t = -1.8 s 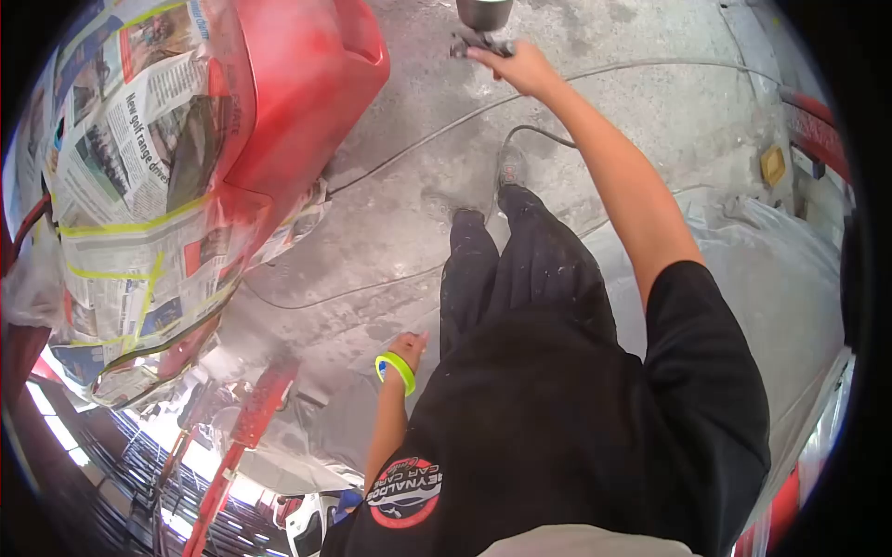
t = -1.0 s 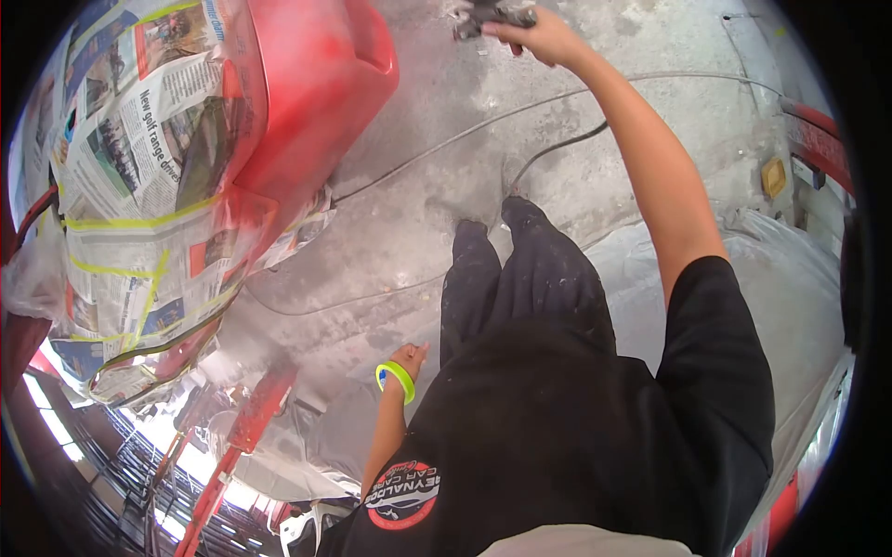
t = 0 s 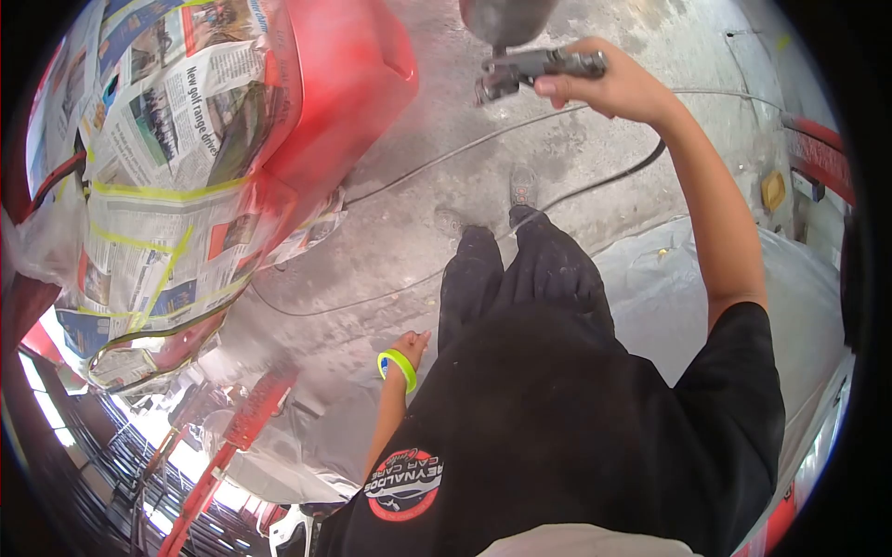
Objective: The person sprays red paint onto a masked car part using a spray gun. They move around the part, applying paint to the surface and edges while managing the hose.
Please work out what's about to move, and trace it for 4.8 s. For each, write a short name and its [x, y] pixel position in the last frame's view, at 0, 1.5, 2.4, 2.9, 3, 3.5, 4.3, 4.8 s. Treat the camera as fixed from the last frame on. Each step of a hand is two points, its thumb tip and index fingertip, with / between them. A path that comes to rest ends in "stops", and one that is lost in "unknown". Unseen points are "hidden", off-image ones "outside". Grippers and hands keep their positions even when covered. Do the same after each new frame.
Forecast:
metal spray gun with paint cup: [521, 63] outside hidden outside outside outside outside outside
black air hose: [588, 187] [532, 83] [737, 61] [566, 58] [561, 67] outside outside outside
left hand: [427, 333]/[421, 349] [424, 318]/[422, 333] [548, 221]/[547, 250] [542, 281]/[544, 300] [545, 301]/[548, 314] [547, 303]/[558, 306] [564, 249]/[583, 253] [607, 267]/[615, 280]
right hand: [535, 85]/[553, 86] outside unknown

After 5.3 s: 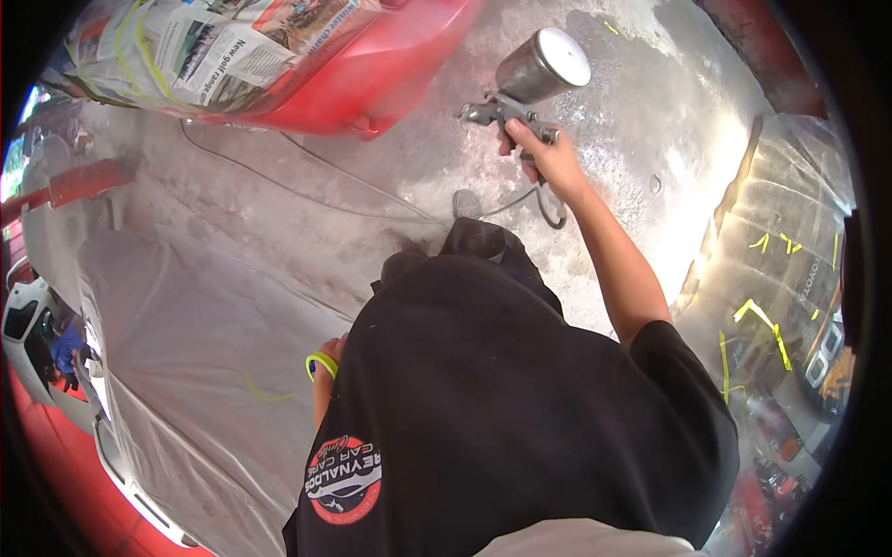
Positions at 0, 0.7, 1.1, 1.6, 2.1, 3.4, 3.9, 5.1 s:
metal spray gun with paint cup: [511, 107] [488, 66] [535, 1] [535, 19] [511, 57] [513, 29] [560, 41] [572, 50]
black air hose: [521, 199] [520, 198] [542, 168] [525, 174] [508, 185] [536, 164] [575, 128] [592, 125]
right hand: [512, 118]/[509, 141] [491, 84]/[487, 109] [530, 7]/[530, 35] [527, 27]/[518, 44] [506, 65]/[492, 79] [518, 34]/[524, 68] [568, 50]/[574, 69] [567, 58]/[571, 68]

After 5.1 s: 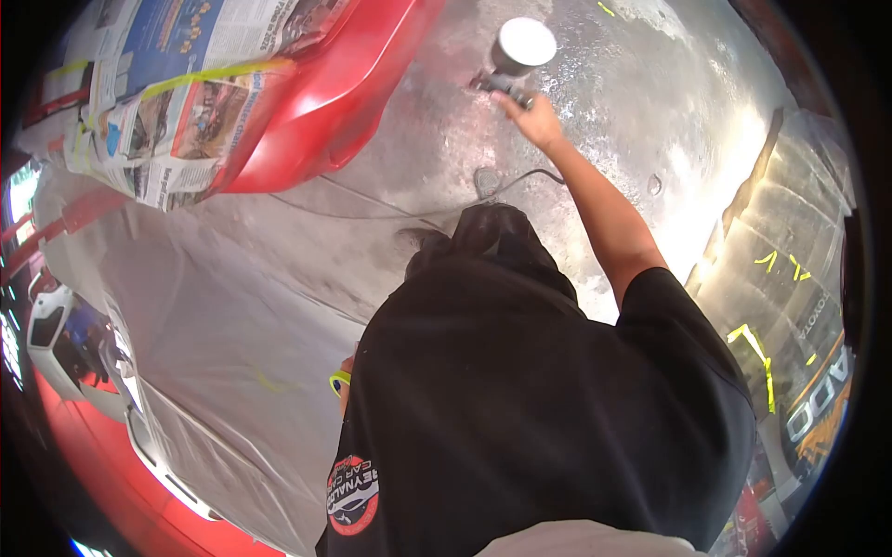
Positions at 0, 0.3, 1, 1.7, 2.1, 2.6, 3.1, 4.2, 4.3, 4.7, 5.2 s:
metal spray gun with paint cup: [505, 81] [511, 63] [540, 28] outside outside [485, 23] [656, 109] outside outside outside outside
black air hose: [527, 174] [535, 174] [555, 178] [548, 144] [482, 117] [507, 95] [643, 132] [603, 61] [607, 58] [607, 49] [607, 34]
left hand: [370, 347]/[369, 361] [362, 337]/[365, 353] [368, 332]/[375, 350] [372, 324]/[382, 345] [380, 314]/[389, 333] [359, 280]/[384, 288] [427, 262]/[439, 278] [432, 232]/[444, 262] [434, 234]/[445, 263] [423, 269]/[430, 296] [426, 254]/[447, 287]
right hand: [492, 98]/[510, 99] [502, 77]/[518, 89] [528, 43]/[546, 62] outside [459, 5]/[477, 23] [483, 45]/[495, 34] [662, 123]/[661, 117] outside outside outside outside

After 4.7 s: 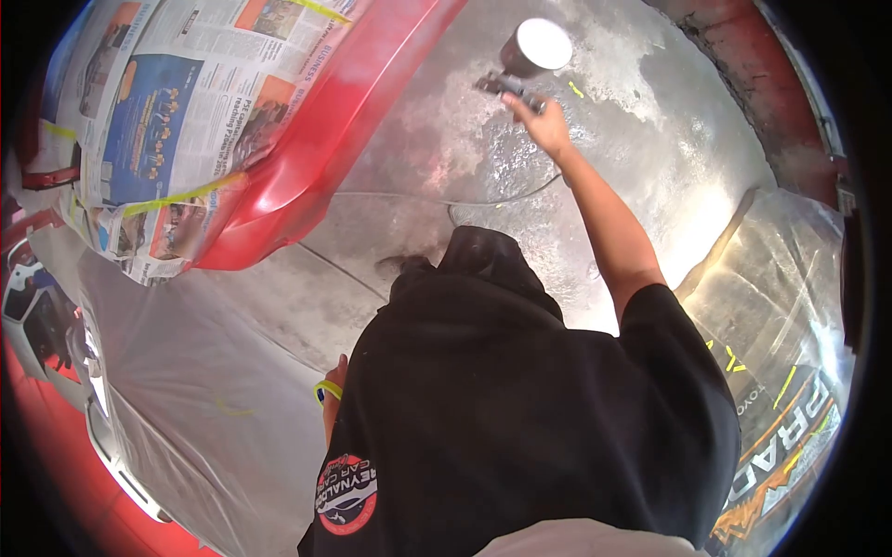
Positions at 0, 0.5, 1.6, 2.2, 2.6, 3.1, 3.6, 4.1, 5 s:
metal spray gun with paint cup: [513, 85] [474, 110] [429, 24] outside [457, 7] outside outside [569, 10] outside
black air hose: [509, 199] [499, 198] [483, 165] [501, 103] [503, 75] [557, 59] [579, 70] [579, 83] [602, 74]
left hand: [343, 354]/[350, 373] [342, 348]/[358, 373] [360, 347]/[378, 368] [295, 313]/[321, 327] [413, 333]/[404, 346] [381, 265]/[388, 285] [377, 298]/[369, 296] unknown
right hand: [503, 100]/[515, 110] [471, 123]/[487, 136] [422, 42]/[444, 62] outside [455, 13]/[474, 34] outside/[552, 10] outside/[577, 10] [562, 12]/[567, 32] outside/[607, 1]

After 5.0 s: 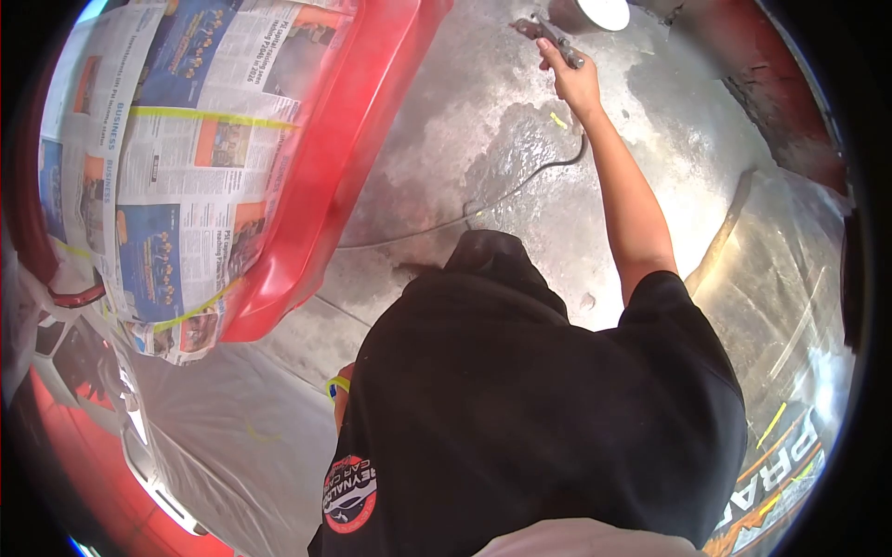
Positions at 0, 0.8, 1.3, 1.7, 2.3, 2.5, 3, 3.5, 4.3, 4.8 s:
metal spray gun with paint cup: [553, 33] [481, 5] outside outside outside outside outside outside outside outside
black air hose: [537, 171] [519, 155] [481, 119] [457, 121] [523, 60] [536, 27] [591, 58] [563, 18] [567, 24] [528, 11]
right hand: [537, 44]/[546, 66] [474, 16]/[503, 43] outside/[469, 7] outside outside outside [592, 9]/[597, 12] outside outside outside

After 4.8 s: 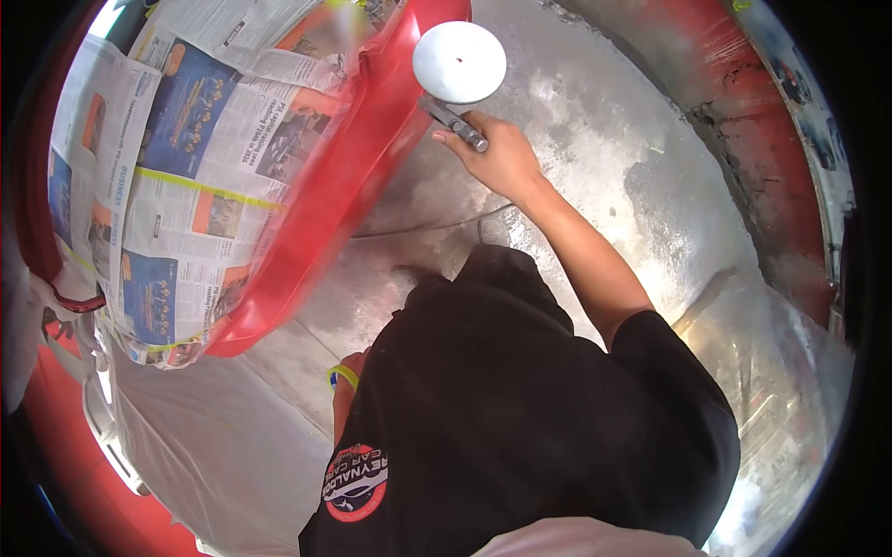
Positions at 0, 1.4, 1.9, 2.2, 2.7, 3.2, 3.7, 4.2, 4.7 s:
metal spray gun with paint cup: [452, 114] [600, 70] [581, 105] [587, 66] [567, 96] [565, 113] [549, 107] [548, 76] hidden
black air hose: [482, 216] [583, 178] [585, 179] [572, 193] [571, 194] [570, 190] [560, 184] [546, 178] hidden
left hand: [371, 354]/[366, 366] [361, 360]/[353, 372] [365, 339]/[354, 352] [359, 346]/[349, 362] [365, 343]/[355, 362] [375, 342]/[361, 353] [385, 319]/[373, 331] [388, 311]/[376, 326] unknown
right hand: [438, 139]/[466, 130] [596, 72]/[593, 98] [582, 116]/[585, 134] [579, 72]/[581, 95] [562, 102]/[564, 114] [564, 122]/[565, 133] [551, 110]/[556, 115] [542, 84]/[546, 90] unknown

